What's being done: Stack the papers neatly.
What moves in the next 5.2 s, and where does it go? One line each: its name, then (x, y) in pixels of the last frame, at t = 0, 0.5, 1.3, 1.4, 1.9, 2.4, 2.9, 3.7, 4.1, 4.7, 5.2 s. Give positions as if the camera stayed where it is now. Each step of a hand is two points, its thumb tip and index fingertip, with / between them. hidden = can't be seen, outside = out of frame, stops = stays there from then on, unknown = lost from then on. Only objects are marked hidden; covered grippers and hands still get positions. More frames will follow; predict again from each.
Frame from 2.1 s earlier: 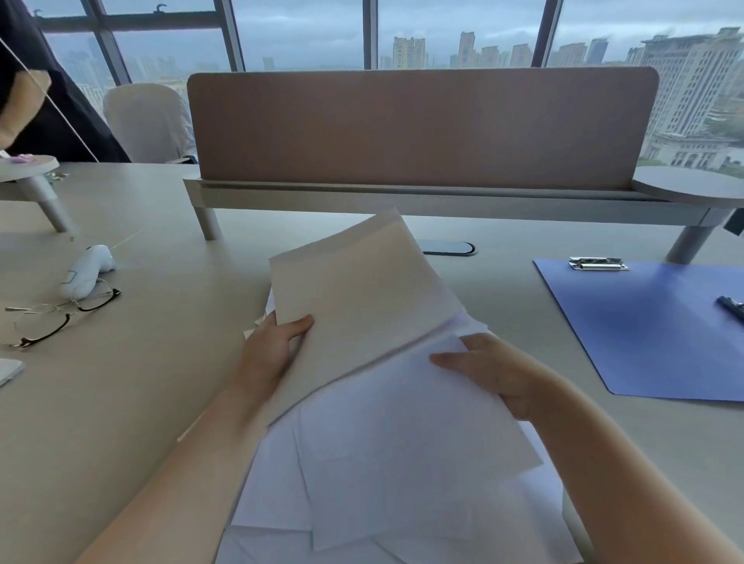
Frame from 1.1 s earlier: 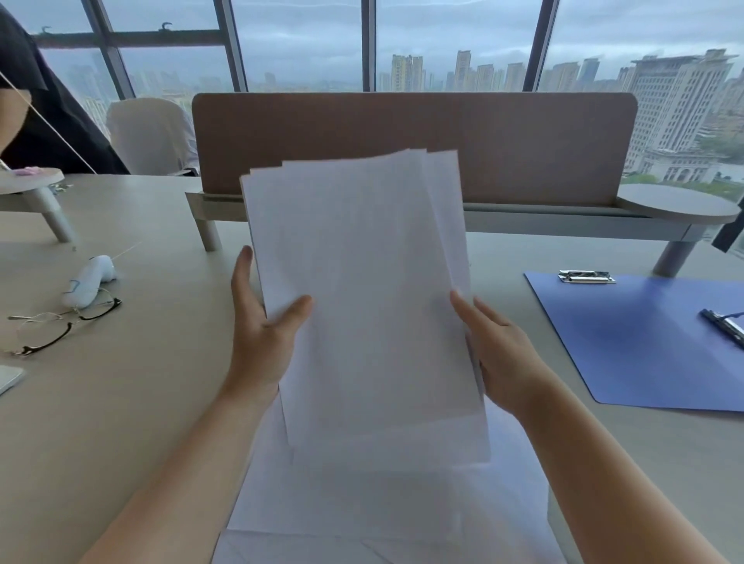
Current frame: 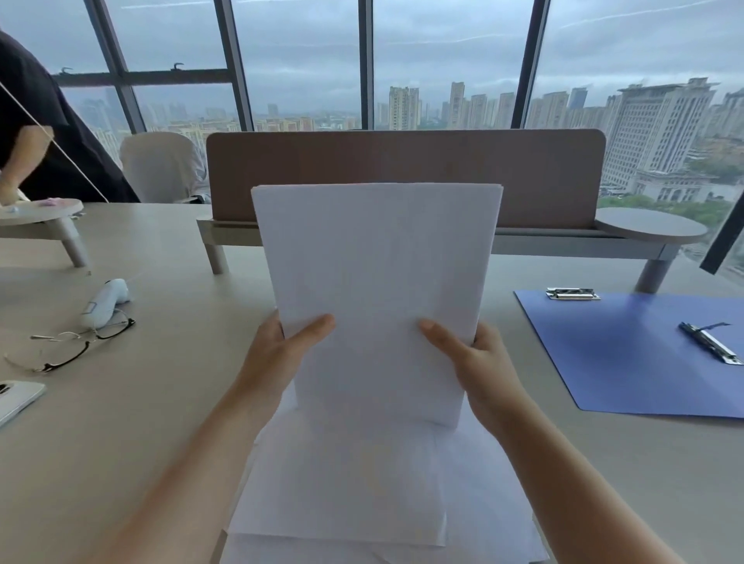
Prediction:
stack of white papers: (378, 300) (329, 293) (341, 313) (356, 332) (384, 369) (388, 372) (289, 322) (332, 313) (369, 351) (319, 305) (324, 315)
white paper sheet: (343, 471) (343, 471) (356, 436) (374, 441) hidden hidden hidden hidden hidden hidden hidden
white paper sheet: hidden hidden hidden hidden (410, 524) (410, 524) (410, 524) (402, 404) hidden hidden hidden
left hand: (333, 319)/(333, 301) (303, 324)/(308, 318) (306, 334)/(314, 333) (313, 342)/(318, 340) (338, 363)/(346, 356) (341, 350)/(352, 349) (290, 348)/(298, 331) (294, 329)/(300, 329) (318, 341)/(329, 336) (295, 341)/(304, 339) (300, 346)/(301, 341)
right hand: (424, 322)/(418, 322) (478, 305)/(442, 323) (428, 393)/(408, 381) (435, 380)/(418, 365) (458, 359)/(441, 340) (442, 358)/(431, 342) (398, 432)/(437, 376) (450, 358)/(435, 365) (445, 360)/(425, 346) (403, 411)/(441, 364) (417, 409)/(447, 361)

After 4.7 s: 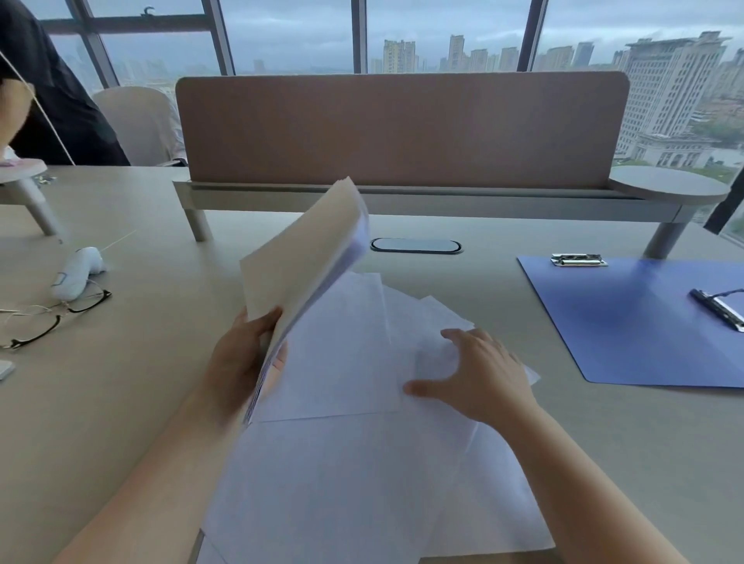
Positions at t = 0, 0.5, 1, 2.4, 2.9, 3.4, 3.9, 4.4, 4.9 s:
stack of white papers: (308, 273) (315, 285) (307, 283) (394, 317) (365, 337) (381, 257) (396, 271) (386, 265) (385, 273)
white paper sheet: (343, 465) (343, 465) (348, 457) (391, 475) hidden hidden hidden hidden hidden
white paper sheet: (335, 351) (335, 351) (335, 351) (390, 420) hidden hidden hidden hidden hidden
left hand: (282, 313)/(293, 311) (289, 318)/(290, 313) (280, 314)/(282, 313) (344, 332)/(346, 319) (314, 321)/(316, 306) (311, 260)/(298, 226) (334, 271)/(345, 250) (337, 295)/(341, 288) (335, 287)/(341, 264)
right hand: (401, 386)/(441, 335) (416, 384)/(447, 332) (456, 411)/(420, 371) (435, 345)/(428, 352) (438, 346)/(425, 331) (458, 256)/(443, 256) (446, 284)/(441, 276) (451, 287)/(439, 285) (433, 299)/(427, 293)

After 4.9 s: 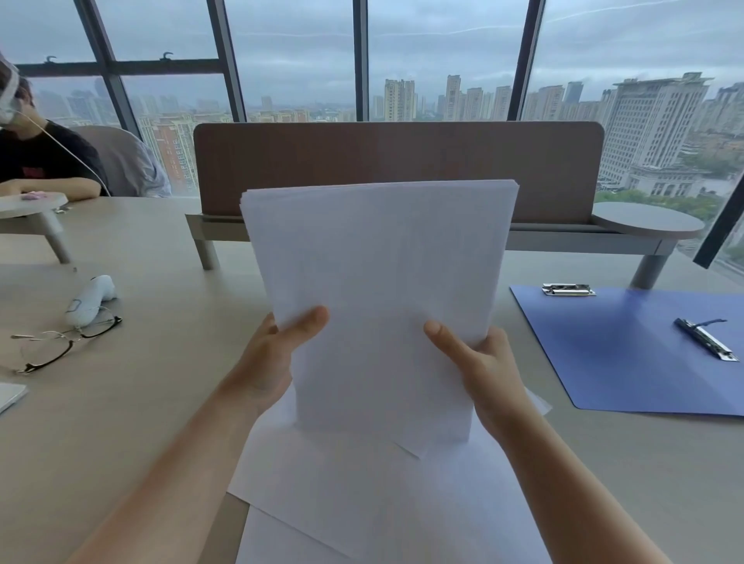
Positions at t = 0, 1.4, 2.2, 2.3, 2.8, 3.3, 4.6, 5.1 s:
stack of white papers: (381, 305) (286, 299) (284, 297) (282, 297) (271, 295) (282, 298) (366, 345) (404, 277)
white paper sheet: hidden (380, 371) (379, 378) (382, 377) (366, 385) (357, 404) hidden hidden
left hand: (336, 318)/(341, 296) (283, 336)/(289, 336) (284, 331)/(294, 336) (282, 330)/(292, 334) (270, 328)/(281, 336) (272, 332)/(281, 330) (321, 343)/(329, 338) (350, 295)/(292, 241)
right hand: (425, 329)/(420, 323) (381, 362)/(426, 337) (372, 358)/(417, 335) (387, 347)/(416, 327) (425, 376)/(424, 389) (436, 349)/(445, 360) (437, 344)/(424, 345) (453, 321)/(451, 301)

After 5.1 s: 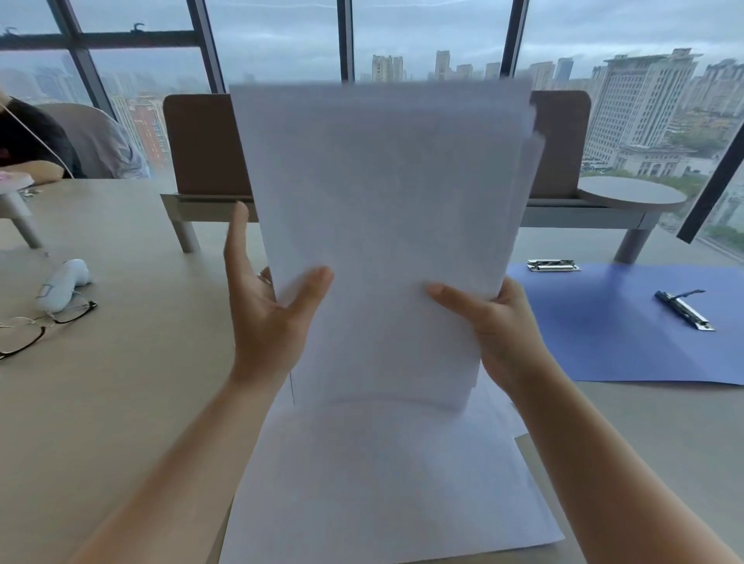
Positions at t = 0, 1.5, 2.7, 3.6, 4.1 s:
stack of white papers: (384, 250) (428, 286) (386, 361) (458, 312) (427, 315)
white paper sheet: (384, 477) (369, 434) (441, 439) hidden hidden
white paper sheet: hidden hidden (349, 462) (350, 412) (354, 410)
left hand: (328, 270)/(265, 214) (360, 388)/(322, 342) (335, 355)/(348, 353) (358, 372)/(326, 336) (360, 386)/(321, 323)
right hand: (433, 294)/(432, 274) (445, 324)/(442, 323) (429, 358)/(427, 354) (459, 332)/(451, 332) (451, 339)/(449, 346)

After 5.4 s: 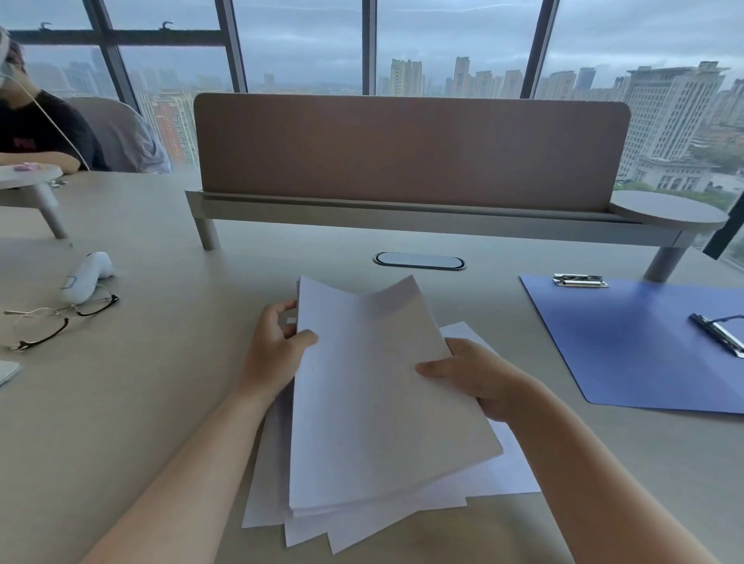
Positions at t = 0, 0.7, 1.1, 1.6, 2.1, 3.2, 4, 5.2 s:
stack of white papers: (378, 395) (376, 425) (398, 374) (393, 360) (397, 266) (287, 269) (268, 259) (308, 269)
white paper sheet: (372, 521) (372, 521) (372, 521) (372, 521) (372, 521) (372, 521) (367, 418) (365, 416)
white paper sheet: (267, 477) (267, 477) (267, 477) (267, 477) (267, 477) (267, 477) (267, 477) (296, 510)
left hand: (315, 337)/(300, 309) (299, 306)/(292, 295) (325, 317)/(300, 300) (341, 331)/(355, 324) (345, 277)/(355, 266) (284, 311)/(289, 307) (269, 304)/(278, 300) (292, 306)/(301, 306)
right hand: (420, 371)/(410, 364) (413, 389)/(404, 361) (445, 362)/(432, 330) (443, 344)/(435, 332) (462, 291)/(454, 271) (404, 398)/(431, 353) (418, 346)/(426, 337) (423, 338)/(430, 346)

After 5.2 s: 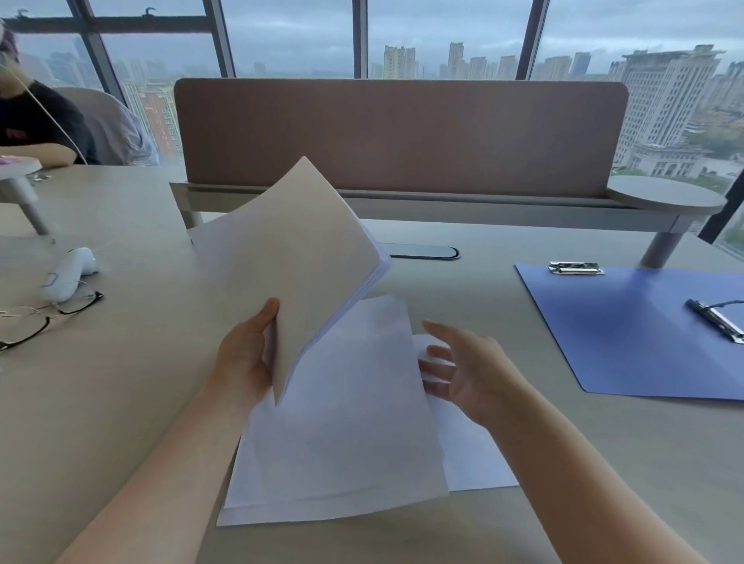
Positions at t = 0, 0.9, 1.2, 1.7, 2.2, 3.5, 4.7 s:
stack of white papers: (296, 262) (371, 315) (374, 325) (327, 277) (338, 285) (399, 347) (433, 288)
white paper sheet: (471, 448) (471, 448) (471, 448) (471, 448) (389, 423) hidden hidden
left hand: (281, 300)/(290, 300) (324, 320)/(331, 316) (326, 321)/(321, 280) (290, 305)/(289, 289) (298, 308)/(296, 288) (348, 345)/(323, 321) (370, 172)/(370, 121)
right hand: (416, 330)/(424, 338) (441, 341)/(422, 325) (447, 315)/(424, 320) (402, 398)/(414, 333) (435, 356)/(440, 356) (458, 358)/(442, 346) (531, 246)/(511, 194)

